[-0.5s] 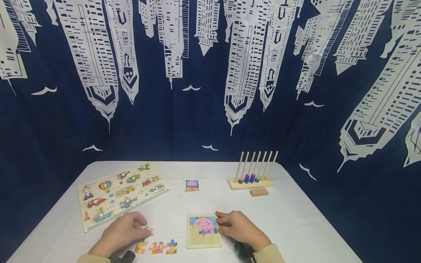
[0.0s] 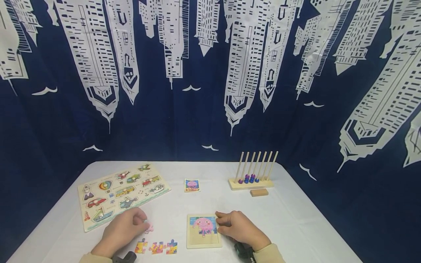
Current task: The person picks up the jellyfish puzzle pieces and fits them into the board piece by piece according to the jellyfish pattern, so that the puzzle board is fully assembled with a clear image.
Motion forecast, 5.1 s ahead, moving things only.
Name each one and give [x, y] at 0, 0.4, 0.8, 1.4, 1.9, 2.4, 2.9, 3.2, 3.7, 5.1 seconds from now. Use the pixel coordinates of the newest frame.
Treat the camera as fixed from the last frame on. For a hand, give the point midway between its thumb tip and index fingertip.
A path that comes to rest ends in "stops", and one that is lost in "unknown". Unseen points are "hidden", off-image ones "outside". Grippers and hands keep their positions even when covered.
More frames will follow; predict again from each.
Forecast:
green and pink jigsaw piece: [148, 228] [148, 227] [152, 228] [175, 228] [195, 228] stops
left hand: [152, 224] [151, 221] [155, 219] [177, 222] [196, 222] [197, 225] [198, 226] [199, 227] [199, 224] [199, 229]

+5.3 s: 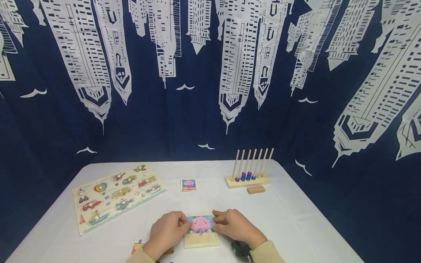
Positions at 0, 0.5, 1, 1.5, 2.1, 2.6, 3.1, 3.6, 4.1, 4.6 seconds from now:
yellow jigsaw piece with blue top: [170, 251] [170, 251] [169, 249] [169, 246] [169, 244] [174, 238] [197, 233] [211, 237] stops
left hand: [194, 226] [172, 224] [174, 243] [175, 247] [176, 244] [180, 232] [204, 226] [217, 231] [217, 234] [219, 235]

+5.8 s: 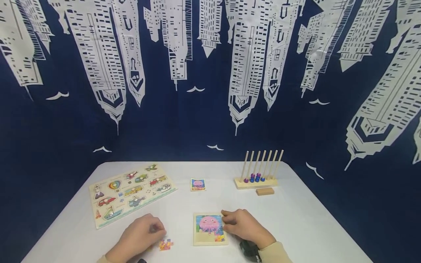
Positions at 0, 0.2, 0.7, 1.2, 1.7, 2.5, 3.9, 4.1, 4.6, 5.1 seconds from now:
pink and orange jigsaw piece: [166, 245] [167, 244] [167, 239] [167, 239] [186, 236] [211, 237] stops
left hand: [169, 234] [170, 243] [170, 241] [171, 235] [189, 230] [214, 233] [164, 224] [152, 233] [154, 246] [156, 241]

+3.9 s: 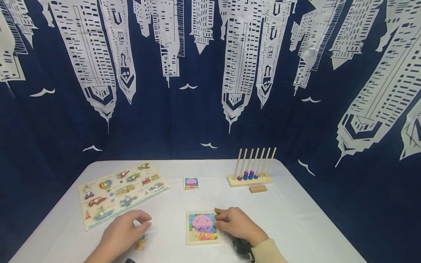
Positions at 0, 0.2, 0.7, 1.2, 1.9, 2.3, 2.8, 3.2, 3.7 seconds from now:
yellow jigsaw piece with blue tab: [140, 244] [140, 244] [140, 243] [144, 246] [153, 247] [169, 242] [191, 234] [194, 237] [194, 237]
left hand: [156, 224] [144, 233] [146, 246] [149, 241] [157, 242] [172, 238] [194, 230] [196, 234] [201, 232]

